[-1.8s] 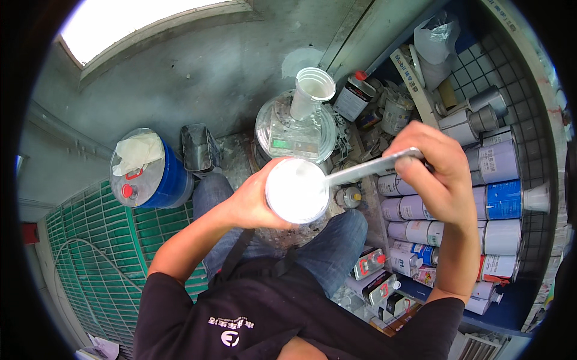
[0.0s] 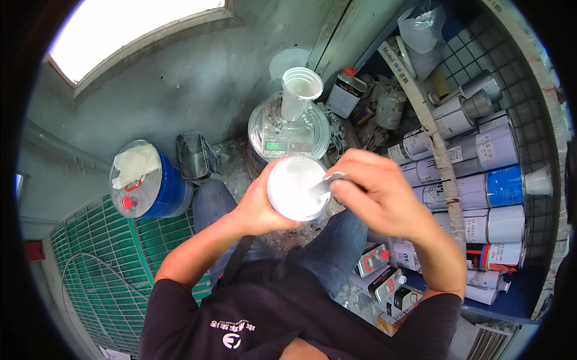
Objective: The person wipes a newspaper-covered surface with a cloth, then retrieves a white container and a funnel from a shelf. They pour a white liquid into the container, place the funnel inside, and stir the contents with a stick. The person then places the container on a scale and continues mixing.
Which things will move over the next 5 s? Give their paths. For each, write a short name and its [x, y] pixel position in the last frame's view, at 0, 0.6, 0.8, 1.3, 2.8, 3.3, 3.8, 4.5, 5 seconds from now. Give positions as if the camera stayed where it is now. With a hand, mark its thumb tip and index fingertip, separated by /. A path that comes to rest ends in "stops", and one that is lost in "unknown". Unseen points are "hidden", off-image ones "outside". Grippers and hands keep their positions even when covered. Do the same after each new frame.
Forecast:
clear plastic cup of white paint: [298, 188] [297, 187] [301, 191] [300, 191] [291, 183] [292, 176] [237, 164] [105, 189] [124, 186]
flat metal stirring stick: [325, 185] [351, 173] [349, 182] [319, 175] [305, 188] [366, 143] [269, 168] [110, 181] [122, 187]
left hand: [303, 225]/[294, 160] [302, 224]/[299, 159] [302, 227]/[303, 162] [308, 224]/[296, 157] [308, 215]/[289, 153] [307, 206]/[289, 147] [267, 191]/[228, 138] [129, 183]/[113, 178] [133, 190]/[120, 184]
right hand: [337, 187]/[333, 180] [374, 182]/[363, 171] [373, 184]/[361, 174] [342, 176]/[333, 169] [325, 188]/[318, 177] [423, 108]/[413, 107] [354, 160]/[351, 143] [345, 171]/[342, 173] [311, 136]/[324, 125]

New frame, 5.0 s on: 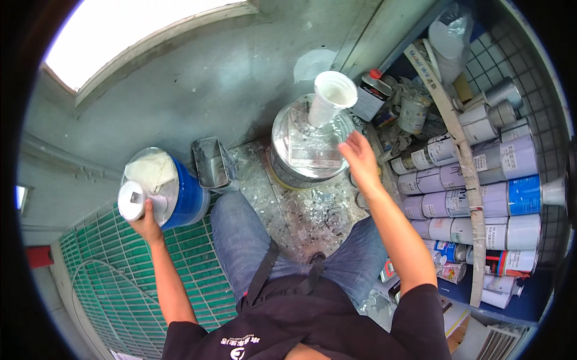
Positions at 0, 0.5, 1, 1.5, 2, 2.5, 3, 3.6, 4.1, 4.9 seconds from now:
stack of empty white plastic cups: [331, 97] [329, 95] [380, 150] [447, 215] [462, 241] [510, 299] [526, 295] [535, 282] [534, 284] [539, 279]
left hand: [147, 200]/[132, 194] [149, 209]/[125, 202] [172, 228]/[146, 220] [240, 195]/[228, 170] [267, 192]/[265, 169] [270, 179]/[268, 161] [286, 188]/[286, 169] [291, 199]/[292, 182] [289, 212]/[291, 195] [286, 230]/[285, 223]
right hand: [341, 144]/[352, 131] [311, 113]/[332, 92] [342, 154]/[374, 116] [408, 222]/[429, 205] [430, 245]/[444, 229] [501, 296]/[506, 292] [527, 289]/[527, 290] [540, 280]/[536, 278] [540, 280]/[539, 281] [542, 277]/[541, 277]

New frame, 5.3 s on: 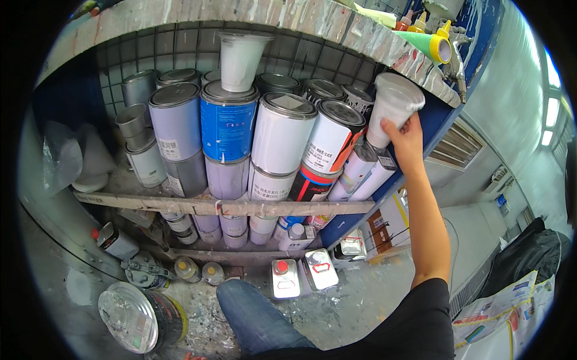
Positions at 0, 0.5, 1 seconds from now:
stack of empty white plastic cups: [393, 107] [307, 79] [275, 86]
right hand: [383, 120]/[394, 103] [315, 111]/[333, 64] [280, 120]/[297, 60]

